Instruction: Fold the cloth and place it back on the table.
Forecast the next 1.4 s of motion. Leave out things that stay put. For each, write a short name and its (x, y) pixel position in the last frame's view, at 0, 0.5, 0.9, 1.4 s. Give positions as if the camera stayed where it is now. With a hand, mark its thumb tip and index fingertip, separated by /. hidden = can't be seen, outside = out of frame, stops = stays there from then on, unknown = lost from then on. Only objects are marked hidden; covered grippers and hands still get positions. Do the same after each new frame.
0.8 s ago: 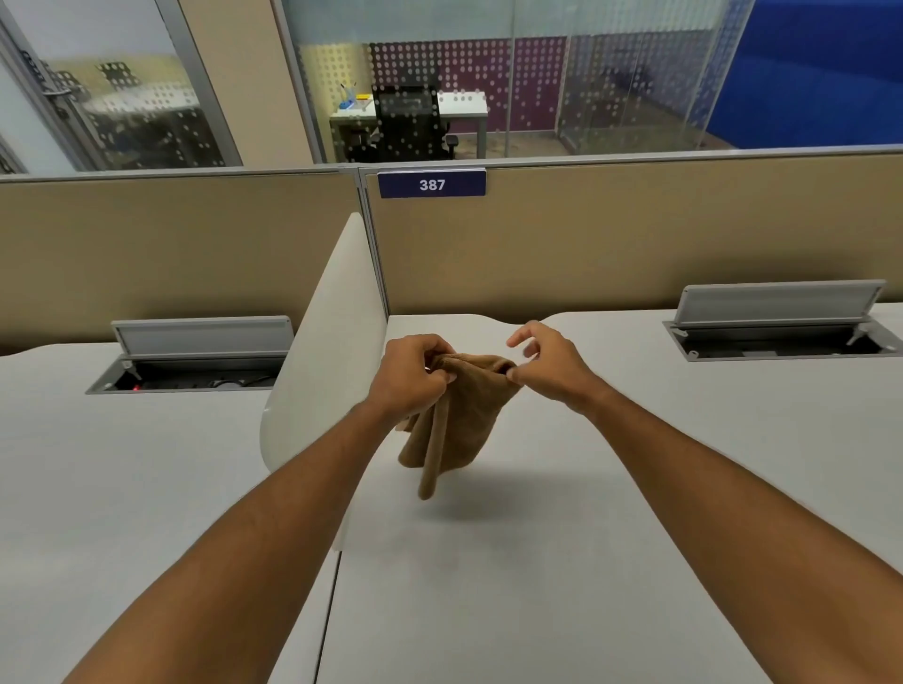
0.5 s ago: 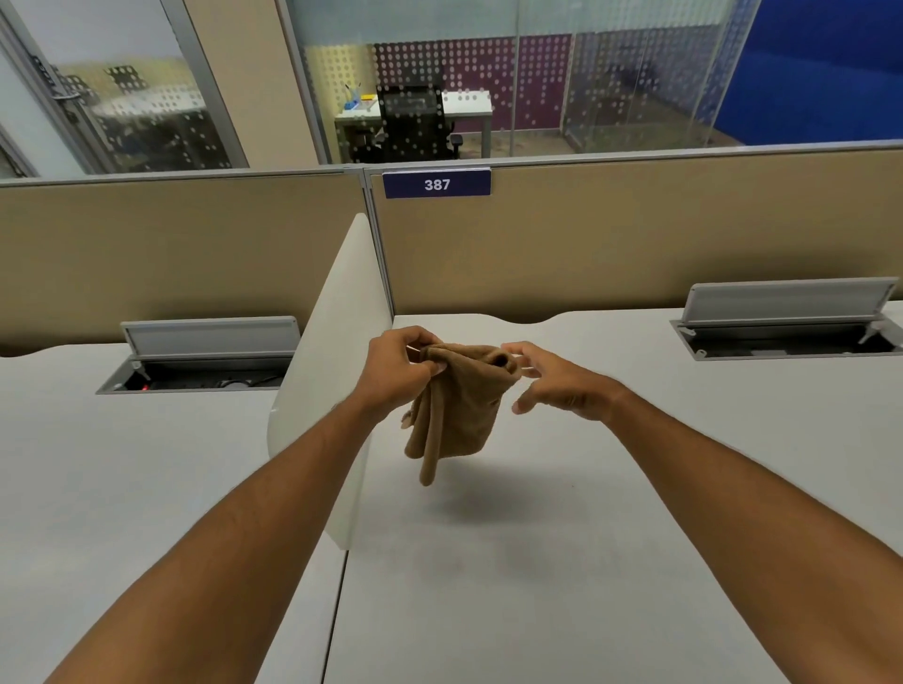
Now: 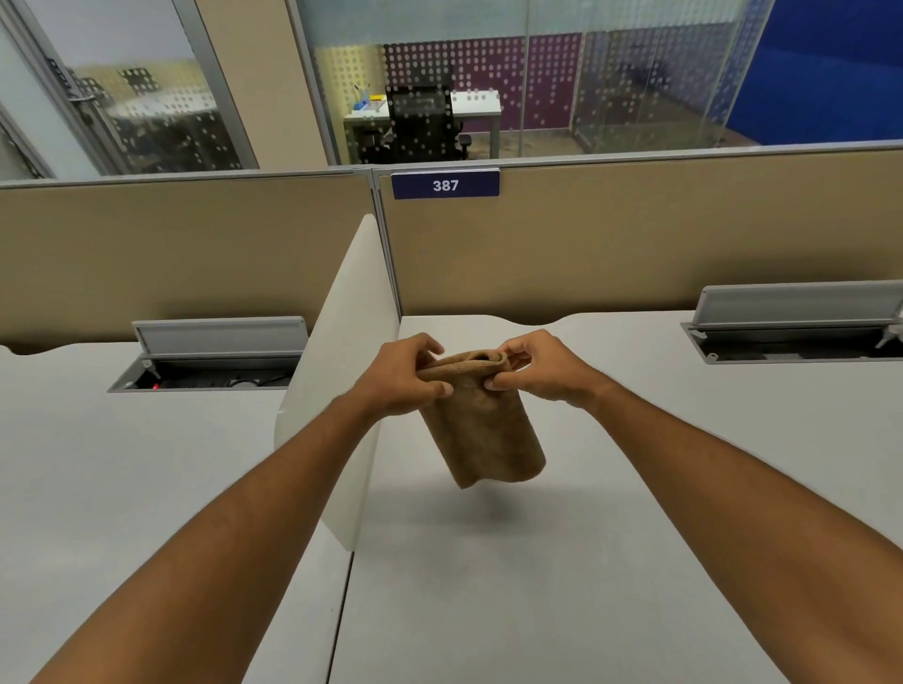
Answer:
brown cloth: (480, 419) (475, 418) (471, 418) (470, 439)
left hand: (457, 388)/(449, 356) (467, 354)/(459, 354) (431, 377)/(421, 388) (431, 406)/(420, 419)
right hand: (485, 382)/(487, 373) (498, 418)/(504, 409) (524, 393)/(528, 399) (509, 406)/(519, 414)

